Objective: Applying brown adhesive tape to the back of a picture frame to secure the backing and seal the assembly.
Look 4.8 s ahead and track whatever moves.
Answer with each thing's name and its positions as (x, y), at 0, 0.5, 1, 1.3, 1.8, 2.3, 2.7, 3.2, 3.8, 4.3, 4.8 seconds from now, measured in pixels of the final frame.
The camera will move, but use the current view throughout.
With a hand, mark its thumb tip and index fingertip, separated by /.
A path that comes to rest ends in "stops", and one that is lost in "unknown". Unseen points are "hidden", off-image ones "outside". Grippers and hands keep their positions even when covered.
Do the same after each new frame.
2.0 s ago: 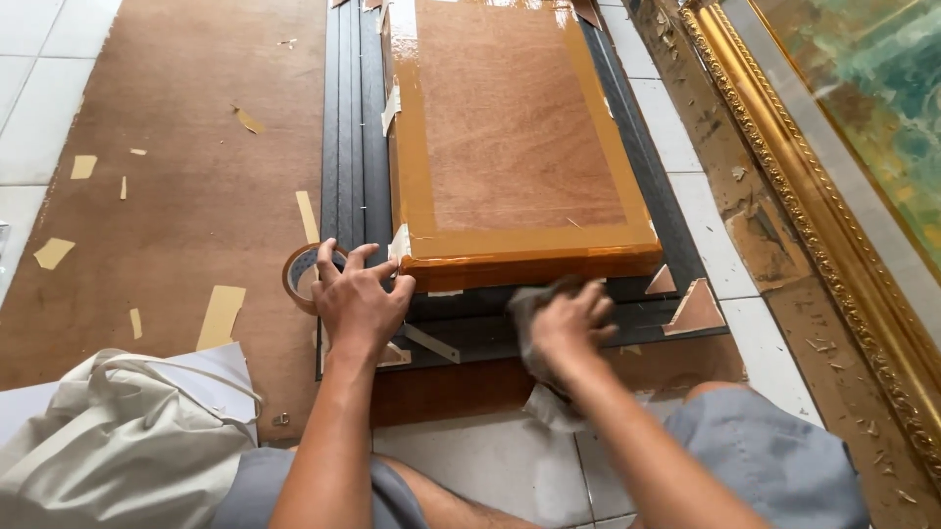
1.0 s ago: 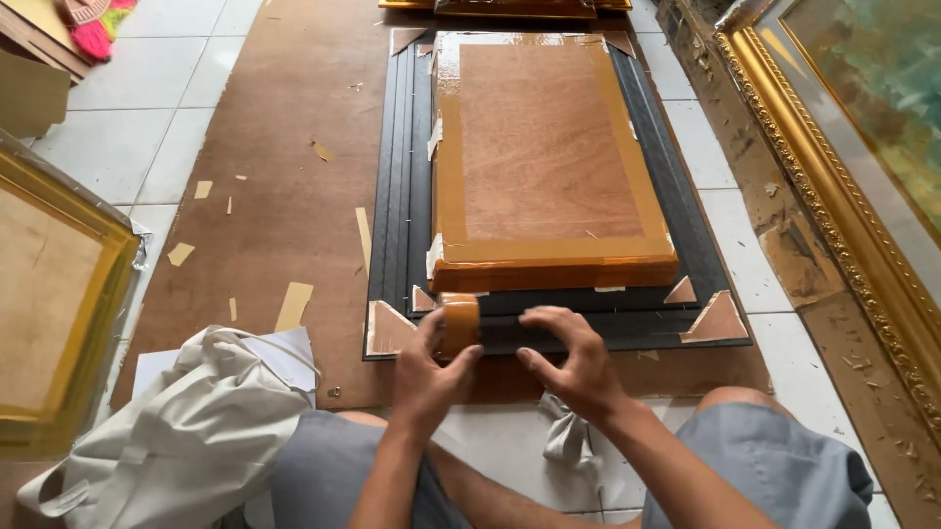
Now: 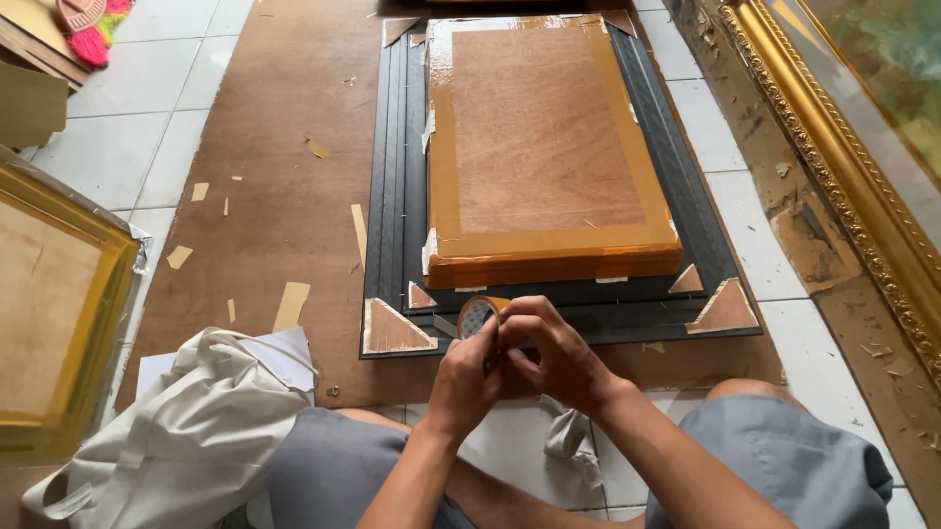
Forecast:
brown adhesive tape roll: (482, 320) (485, 323) (483, 324) (487, 325) (483, 324) (497, 329) (498, 330) (492, 325) (492, 320) (501, 324) (465, 322)
left hand: (505, 359)/(500, 315) (505, 360)/(502, 319) (498, 361)/(504, 330) (503, 361)/(507, 352) (501, 361)/(503, 325) (516, 370)/(518, 326) (515, 373)/(516, 327) (510, 363)/(503, 319) (514, 359)/(508, 328) (512, 348)/(502, 333) (473, 338)/(470, 304)
right hand: (508, 350)/(494, 319) (512, 355)/(520, 347) (505, 350)/(488, 318) (506, 353)/(489, 331) (502, 351)/(489, 318) (515, 338)/(515, 304) (525, 333)/(519, 311) (541, 334)/(541, 328) (516, 328)/(514, 322) (521, 322)/(520, 304) (535, 292)/(535, 297)

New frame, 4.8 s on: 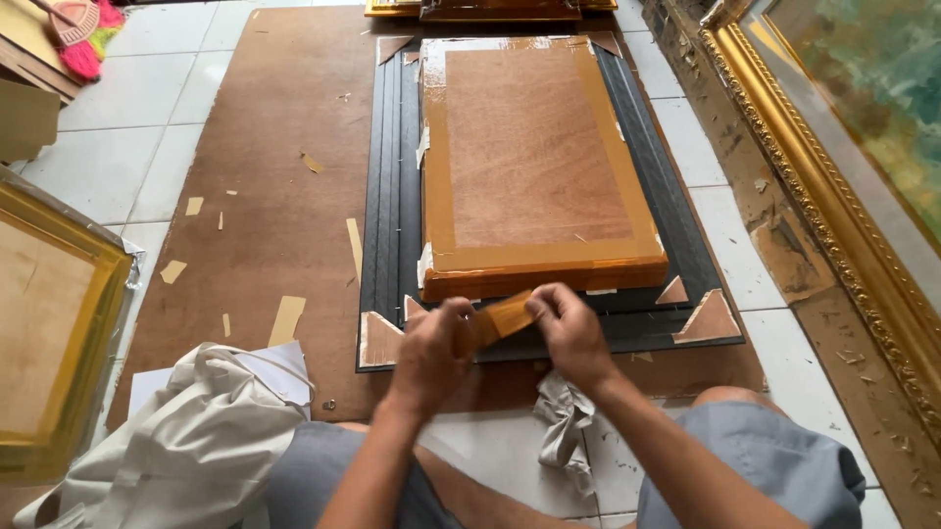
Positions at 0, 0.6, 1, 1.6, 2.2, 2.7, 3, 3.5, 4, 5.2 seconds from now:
brown adhesive tape roll: (460, 332) (365, 268) (366, 252) (371, 241) (376, 245) (375, 244) (376, 245) (376, 247) stops
left hand: (468, 349)/(465, 314) (387, 279)/(362, 241) (388, 247)/(349, 226) (388, 230)/(337, 219) (395, 231)/(343, 214) stops
right hand: (529, 303)/(529, 307) (688, 207)/(688, 213) (702, 207)/(703, 211) (701, 212)/(708, 218) (698, 219)/(726, 221) (696, 222)/(727, 225) (689, 225)/(721, 228) (674, 235)/(703, 235) (682, 253)/(687, 246) (668, 231)/(663, 226)

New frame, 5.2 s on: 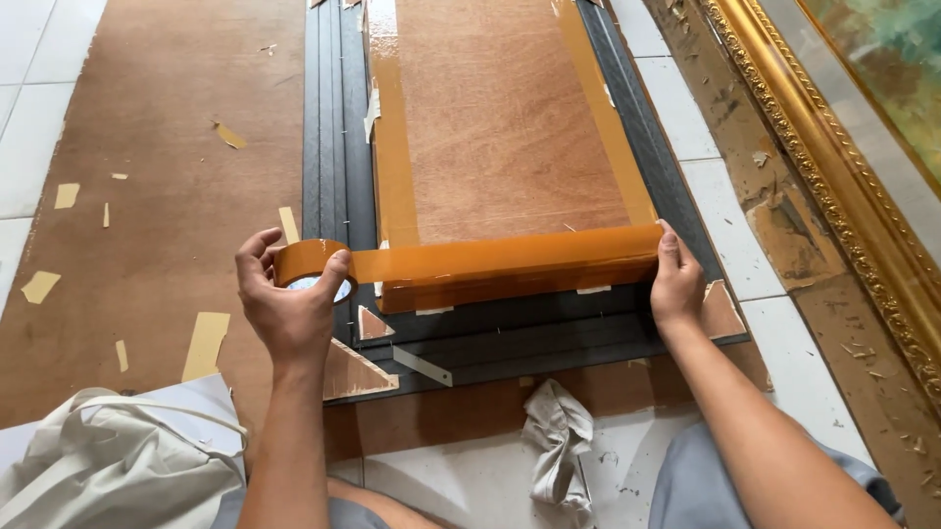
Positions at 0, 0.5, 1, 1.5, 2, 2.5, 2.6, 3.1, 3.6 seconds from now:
brown adhesive tape roll: (313, 270) (315, 273) (314, 283) (310, 287) (313, 284) (309, 282) (308, 281) (297, 281) (294, 285)
small off-white rag: (559, 439) (559, 439) (549, 443) (640, 255) (454, 262) (594, 237) (638, 232) (489, 249) (401, 279)
left hand: (345, 253)/(270, 225) (351, 263)/(282, 232) (355, 266)/(291, 242) (355, 266)/(287, 243) (354, 264)/(289, 240) (350, 262)/(284, 240) (354, 264)/(287, 240) (351, 264)/(284, 244) (342, 264)/(280, 244)
right hand: (669, 233)/(659, 224) (670, 235)/(659, 225) (535, 455)/(569, 415) (643, 267)/(648, 241) (472, 319)/(450, 257) (610, 277)/(589, 228) (654, 281)/(642, 218) (514, 304)/(488, 244) (426, 333)/(386, 279)

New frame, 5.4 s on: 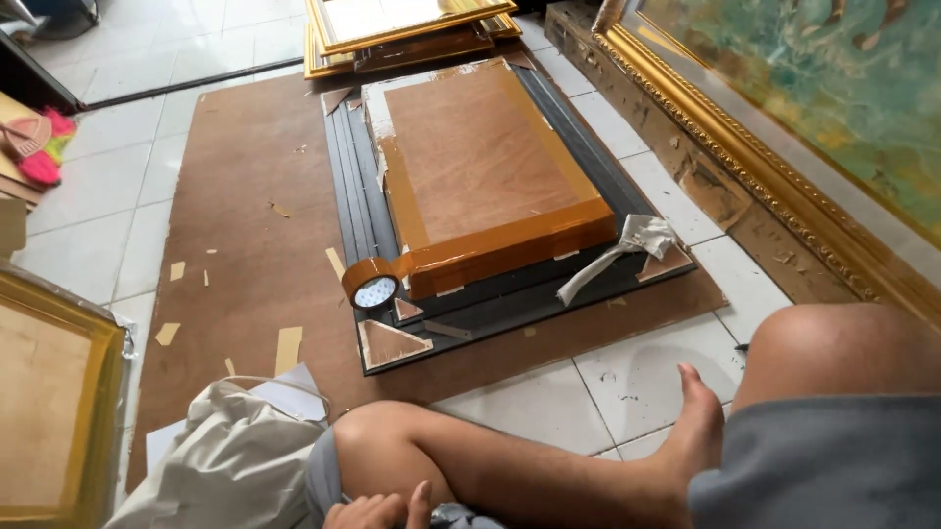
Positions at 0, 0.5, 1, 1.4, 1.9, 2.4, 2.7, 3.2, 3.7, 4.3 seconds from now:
brown adhesive tape roll: (370, 284) (370, 284) (370, 284) (370, 284) (360, 295) (355, 288) stops
small off-white rag: (638, 242) (638, 242) (638, 242) (638, 242) (616, 240) (452, 244) (428, 244) (581, 221) (410, 250) (597, 234)
left hand: (424, 483)/(404, 521) outside/(410, 517) (503, 515)/(468, 461) (390, 265)/(360, 242) (376, 271)/(329, 298) (369, 274)/(330, 283) stops

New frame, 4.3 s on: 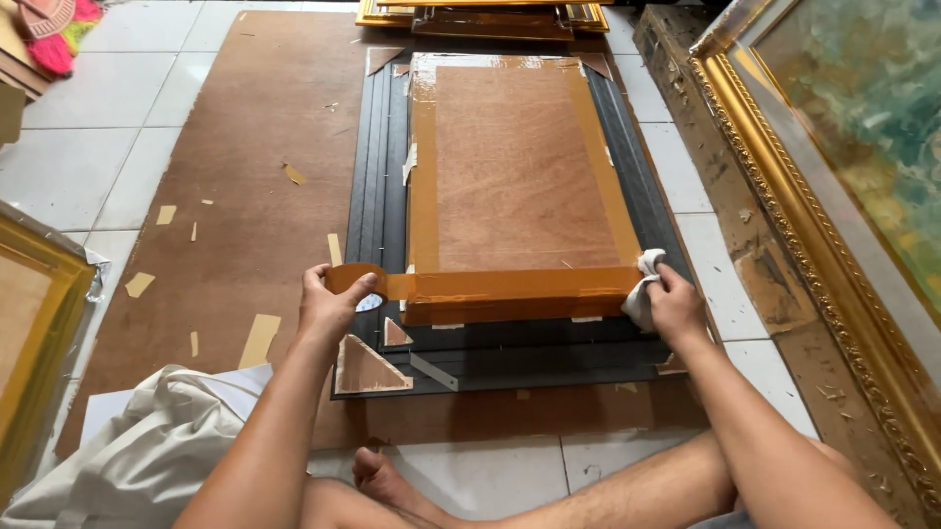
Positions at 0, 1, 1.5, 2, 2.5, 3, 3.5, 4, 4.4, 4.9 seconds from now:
brown adhesive tape roll: (356, 285) (353, 282) (355, 277) (355, 274) (354, 274) (328, 273) (336, 267) (335, 265) (343, 251) (447, 298)
small off-white rag: (644, 288) (592, 430) stops
metal cutter blade: hidden (423, 363) (410, 327) (394, 275) (386, 281) (397, 308) (479, 233) stops
left hand: (373, 276)/(327, 269) (368, 270)/(323, 265) (368, 269)/(325, 257) (371, 269)/(333, 258) (372, 271)/(330, 257) (350, 265)/(305, 255) (358, 259)/(312, 250) (358, 260)/(307, 251) (366, 250)/(330, 262) (448, 324)/(416, 323)
right hand: (652, 285)/(652, 266) (436, 380)/(441, 362) (409, 340)/(417, 337) (396, 290)/(399, 270) (390, 287)/(386, 271) (407, 318)/(403, 303) (437, 245)/(432, 235) (393, 284)/(407, 250) (399, 272)/(410, 256) (499, 287)/(485, 279)

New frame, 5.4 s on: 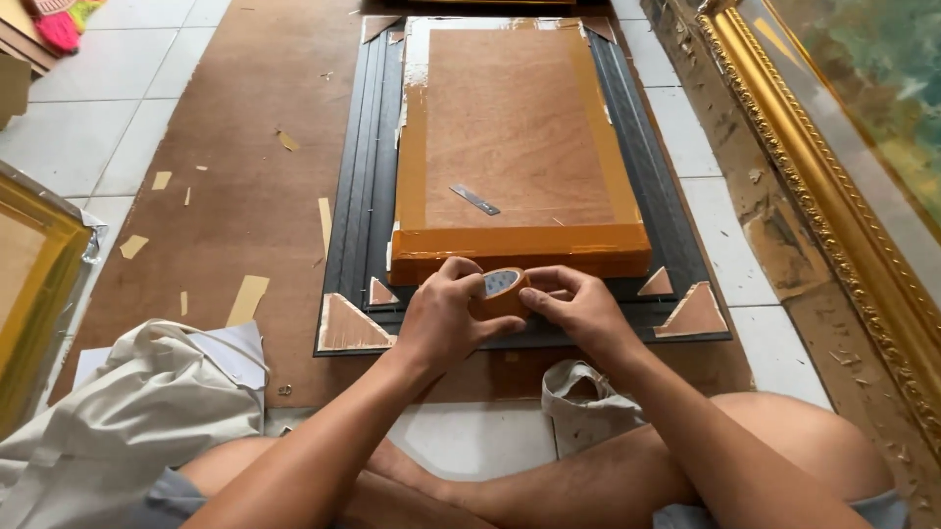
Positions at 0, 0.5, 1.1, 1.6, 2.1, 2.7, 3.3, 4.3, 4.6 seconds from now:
brown adhesive tape roll: (498, 294) (491, 295) (496, 302) (504, 302) (500, 304) (490, 301) (398, 275) (294, 304) (298, 305)
left hand: (516, 324)/(478, 307) (508, 326)/(468, 308) (512, 325)/(471, 315) (511, 333)/(494, 301) (513, 330)/(495, 298) (518, 320)/(493, 297) (372, 297)/(400, 257) (308, 291)/(303, 279) (317, 300)/(312, 292)
right hand: (516, 300)/(523, 279) (515, 293)/(517, 281) (521, 289)/(518, 293) (531, 281)/(526, 288) (527, 282)/(524, 288) (527, 285)/(518, 290) (624, 219)/(618, 225) (711, 272)/(705, 279) (704, 275)/(698, 280)

